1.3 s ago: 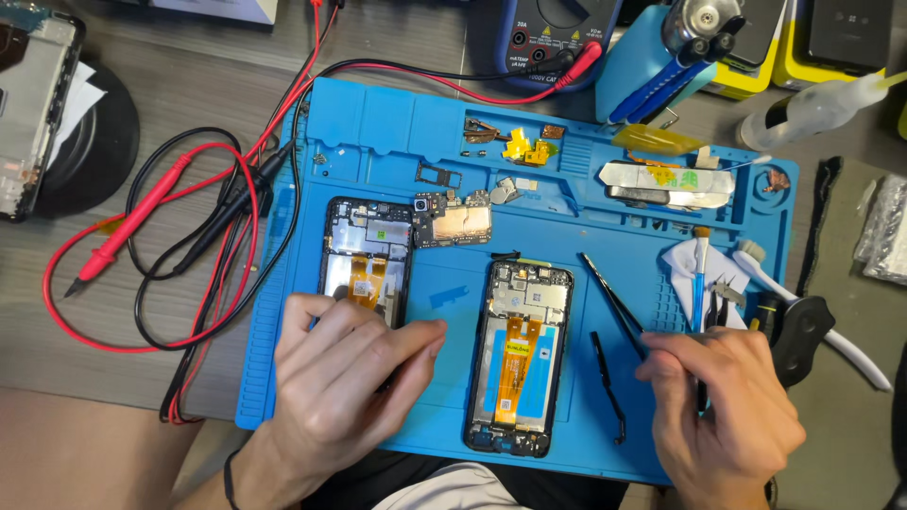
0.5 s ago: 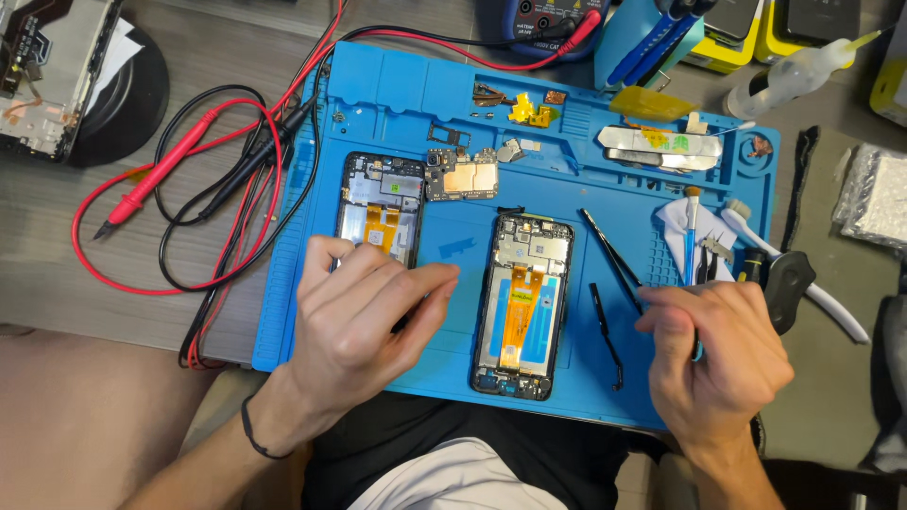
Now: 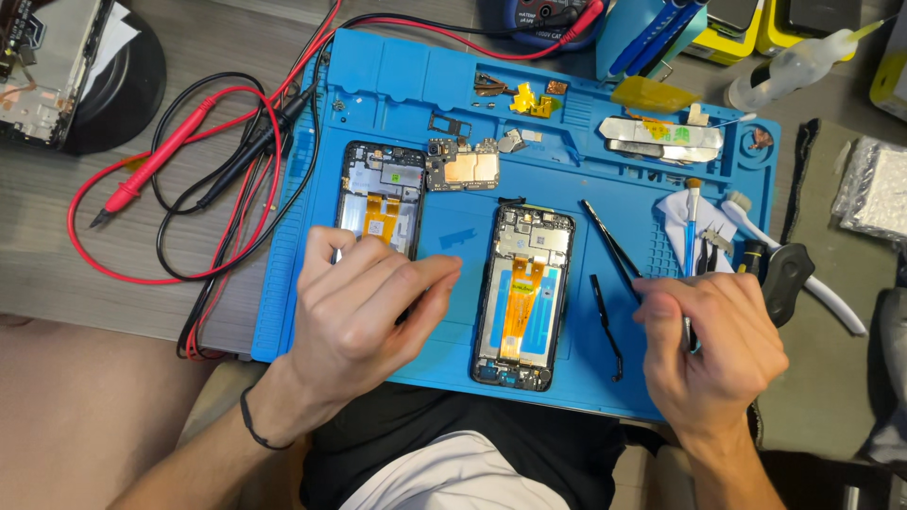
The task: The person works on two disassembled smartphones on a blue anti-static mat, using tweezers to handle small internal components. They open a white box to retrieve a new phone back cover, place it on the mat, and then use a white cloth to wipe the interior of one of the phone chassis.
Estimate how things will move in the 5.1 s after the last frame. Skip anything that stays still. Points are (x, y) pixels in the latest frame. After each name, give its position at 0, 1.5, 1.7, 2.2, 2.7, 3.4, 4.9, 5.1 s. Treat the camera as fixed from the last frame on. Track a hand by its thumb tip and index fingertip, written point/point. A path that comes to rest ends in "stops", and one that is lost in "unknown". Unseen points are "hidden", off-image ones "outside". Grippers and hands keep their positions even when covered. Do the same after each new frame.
phone motherboard with copper shield: (463, 166) (463, 166) (463, 166) (469, 172) (538, 232) stops
left hand: (449, 261)/(451, 269) (319, 175)/(328, 170) (427, 213)/(414, 157) (454, 191)/(446, 131) (513, 254)/(523, 200) (513, 230)/(530, 200) (501, 230)/(523, 204) (500, 231)/(523, 204)
right hand: (658, 290)/(642, 298) (637, 284)/(643, 291) (634, 283)/(641, 287) (632, 288)/(642, 288) (615, 247)/(604, 205) (576, 243)/(573, 213) (582, 227)/(574, 219) (583, 227)/(574, 221)

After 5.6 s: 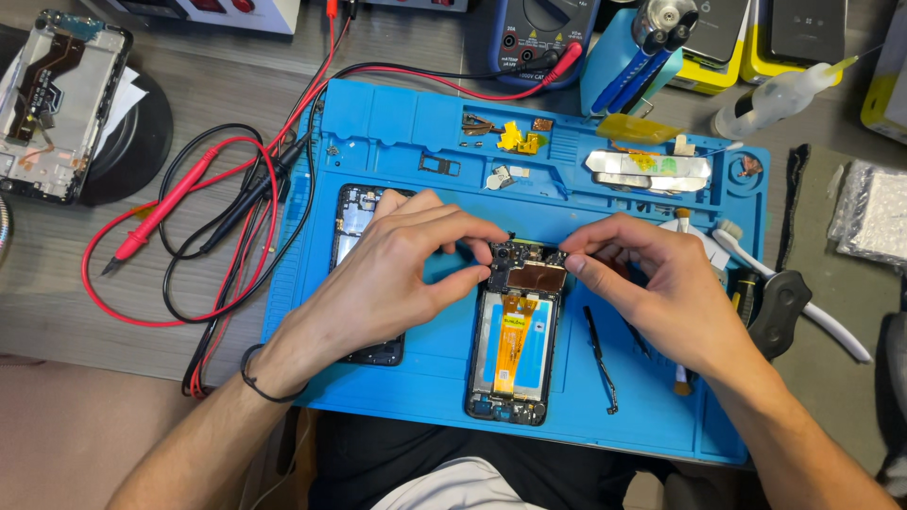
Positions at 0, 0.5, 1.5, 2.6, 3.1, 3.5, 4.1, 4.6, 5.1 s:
left hand: (490, 274)/(510, 242) (489, 272)/(505, 247) (489, 273)/(506, 246) (481, 254)/(500, 242) (497, 275)/(497, 232) (499, 274)/(492, 237) (497, 277)/(488, 250) (498, 276)/(490, 252) (494, 284)/(485, 274)
right hand: (572, 261)/(563, 252) (569, 263)/(560, 254) (570, 264)/(563, 255) (552, 282)/(554, 255) (551, 289)/(542, 262) (553, 289)/(542, 269) (553, 293)/(536, 266) (549, 291)/(538, 269) (550, 292)/(545, 274)

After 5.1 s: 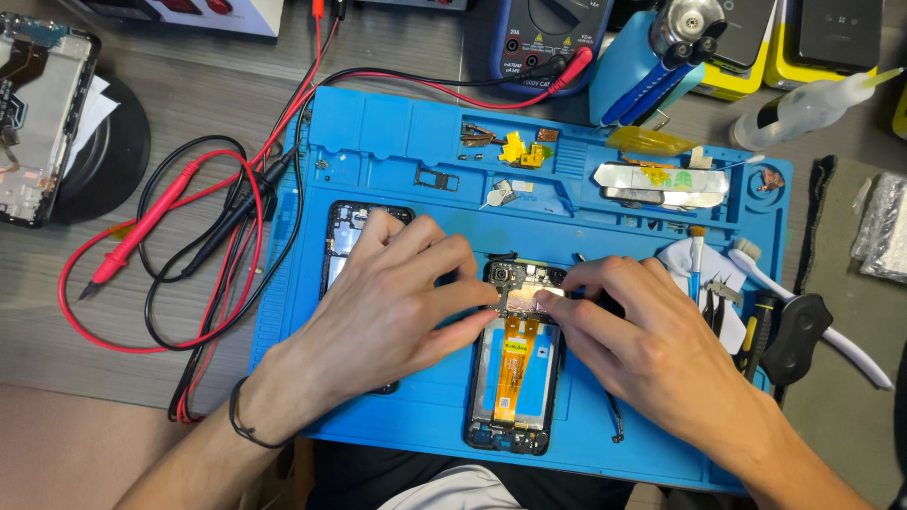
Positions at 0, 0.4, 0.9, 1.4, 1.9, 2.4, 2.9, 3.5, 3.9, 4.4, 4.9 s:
left hand: (496, 311)/(487, 302) (488, 310)/(487, 306) (495, 304)/(485, 300) (502, 302)/(491, 297) (493, 317)/(494, 298) (484, 319)/(493, 302) (455, 291)/(464, 298) (481, 328)/(497, 298) (472, 326)/(493, 299) stops
right hand: (556, 318)/(552, 300) (564, 320)/(541, 290) (572, 333)/(542, 293) (598, 323)/(561, 301) (602, 330)/(556, 291) (603, 321)/(563, 302) (596, 312)/(550, 295) (588, 328)/(550, 296) (589, 314)/(555, 294) (537, 338)/(519, 275) (560, 335)/(550, 285)

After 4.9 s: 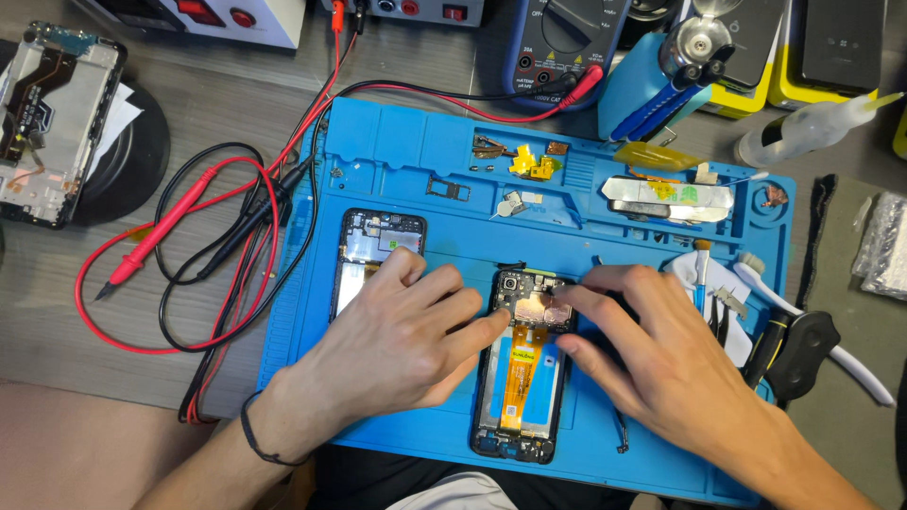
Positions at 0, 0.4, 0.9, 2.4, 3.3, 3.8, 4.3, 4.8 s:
black phone frame with orange flex cable: (363, 262) (363, 262) (363, 262) (363, 262) (363, 262) (339, 338) (328, 424) outside
left hand: (481, 334)/(503, 310) (484, 336)/(504, 309) (485, 340)/(503, 310) (399, 261)/(410, 246) (319, 220)/(337, 199) (321, 223)/(345, 199) (337, 325)/(346, 288) outside
right hand: (567, 344)/(558, 294) (563, 341)/(551, 299) (544, 338)/(545, 282) (597, 398)/(606, 396) (575, 424)/(583, 420) (378, 404)/(428, 413) (406, 421)/(421, 382) (502, 407)/(498, 392)

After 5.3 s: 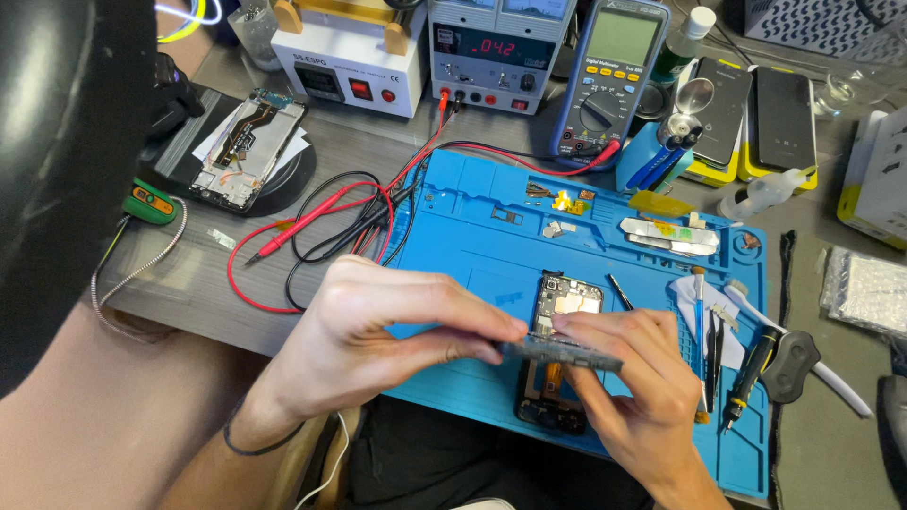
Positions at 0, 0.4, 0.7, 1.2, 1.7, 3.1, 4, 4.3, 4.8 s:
black phone frame with orange flex cable: (561, 353) (544, 340) (550, 336) (521, 301) (403, 235) (509, 318) stops
white cardboard box: (879, 181) (879, 181) (879, 181) (879, 181) (879, 181) outside outside outside outside
left hand: (495, 362)/(513, 333) (500, 257)/(490, 247) (499, 259)/(491, 261) (496, 256)/(488, 219) (371, 192)/(361, 151) (485, 264)/(485, 269) outside/(714, 444) outside/(725, 469) outside/(717, 465)
right hand: (566, 350)/(562, 334) (607, 342)/(588, 322) (606, 337)/(584, 314) (569, 332)/(560, 302) (746, 292)/(731, 277) outside outside outside/(792, 499) outside/(785, 497)

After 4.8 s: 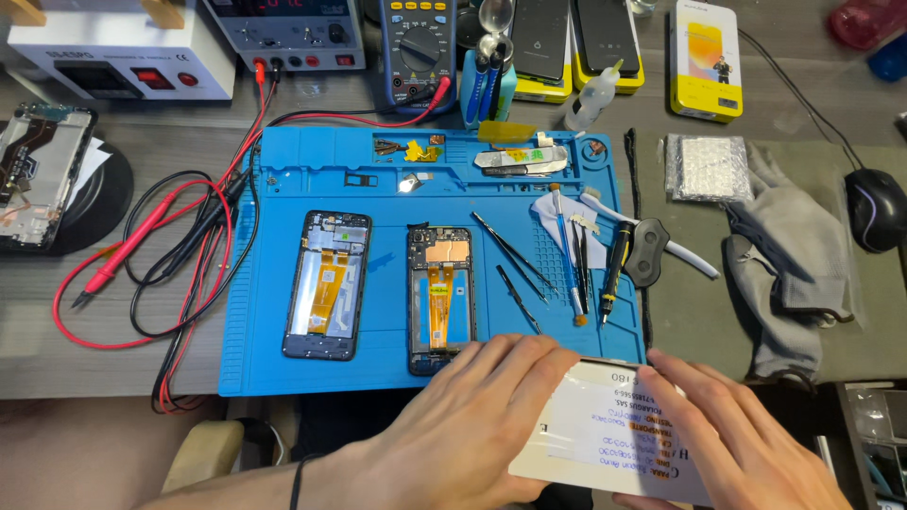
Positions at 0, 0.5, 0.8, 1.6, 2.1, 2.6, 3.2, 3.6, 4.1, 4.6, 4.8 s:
white cardboard box: (616, 429) (596, 432) (597, 432) (616, 434) (602, 437) (538, 301) (407, 266) (415, 262) (423, 275) (407, 292) (409, 294)
left hand: (549, 485)/(574, 360) outside/(579, 388) outside/(576, 389) (541, 495)/(553, 378) (545, 500)/(561, 430) (459, 345)/(463, 276) (366, 294)/(349, 217) (352, 295)/(334, 239) (376, 325)/(305, 273) (382, 327)/(301, 275) (374, 324)/(299, 274)
right hand: (617, 498)/(644, 369) outside/(655, 406) (603, 506)/(655, 408) (624, 491)/(672, 419) (611, 491)/(653, 435) (562, 343)/(578, 275) (496, 471)/(500, 399) (473, 323)/(517, 297) (476, 296)/(461, 226) (456, 268)/(448, 244) (490, 264)/(469, 264)

